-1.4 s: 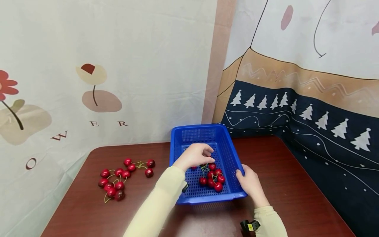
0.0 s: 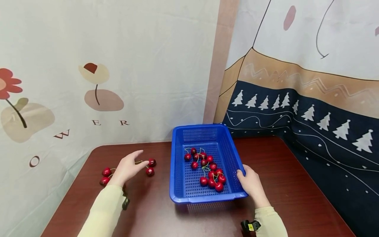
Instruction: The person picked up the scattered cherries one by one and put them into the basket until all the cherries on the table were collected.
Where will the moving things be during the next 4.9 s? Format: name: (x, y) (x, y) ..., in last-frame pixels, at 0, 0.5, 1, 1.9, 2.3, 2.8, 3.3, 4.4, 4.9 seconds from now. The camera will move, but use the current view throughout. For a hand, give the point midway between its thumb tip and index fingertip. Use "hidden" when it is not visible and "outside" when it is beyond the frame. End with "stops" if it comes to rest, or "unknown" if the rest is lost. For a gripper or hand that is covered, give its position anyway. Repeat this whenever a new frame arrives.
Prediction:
pair of red cherries on joined stems: (151, 167) (151, 167) (151, 167) (152, 168) (151, 168) (152, 166) (150, 161) (170, 130) (190, 125)
left hand: (140, 157) (136, 161) (139, 164) (139, 167) (141, 167) (141, 166) (138, 162) (157, 132) (178, 126)

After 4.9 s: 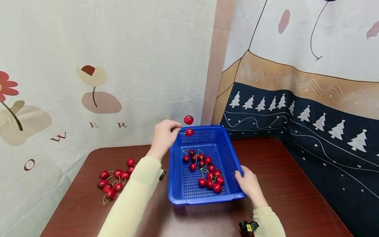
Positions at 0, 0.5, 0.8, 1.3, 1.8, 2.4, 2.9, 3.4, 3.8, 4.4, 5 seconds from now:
pair of red cherries on joined stems: (188, 126) (205, 129) (211, 137) (214, 149) (216, 161) stops
left hand: (176, 127) (194, 132) (199, 138) (204, 150) (207, 160) (207, 153) (201, 137) (183, 130) (166, 132) (150, 147) (140, 165)

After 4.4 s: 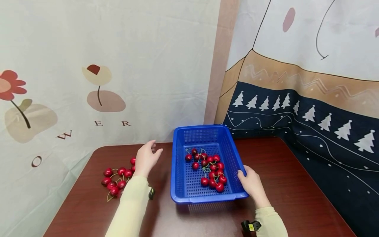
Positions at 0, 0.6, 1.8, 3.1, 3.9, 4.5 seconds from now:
left hand: (153, 145) (143, 163) (142, 166) (143, 168) stops

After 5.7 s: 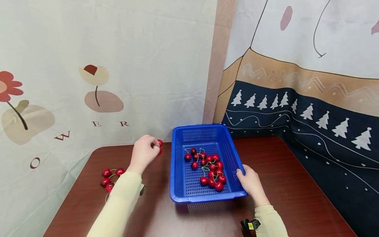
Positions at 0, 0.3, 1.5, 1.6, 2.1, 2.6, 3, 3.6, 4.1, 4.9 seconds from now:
pair of red cherries on joined stems: (160, 147) (174, 146) (189, 178) stops
left hand: (151, 148) (166, 148) (182, 174) (182, 174) (185, 170) (176, 162) (158, 159) (125, 170) (101, 186) (99, 201)

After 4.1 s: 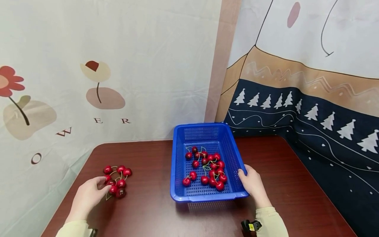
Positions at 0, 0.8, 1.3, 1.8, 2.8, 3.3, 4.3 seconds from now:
pair of red cherries on joined stems: (116, 192) (116, 192) (117, 192) (116, 195) (112, 190) (106, 182) (144, 162)
left hand: (102, 183) (100, 198) (99, 198) (99, 197) (90, 190) (85, 181) (128, 156)

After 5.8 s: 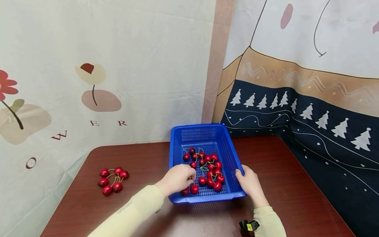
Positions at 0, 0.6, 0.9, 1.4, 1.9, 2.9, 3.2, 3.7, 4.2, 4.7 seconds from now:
left hand: (187, 182) (187, 183) (186, 182) (179, 171) (154, 161) (112, 166) (109, 170) (109, 175) (109, 177) (110, 179)

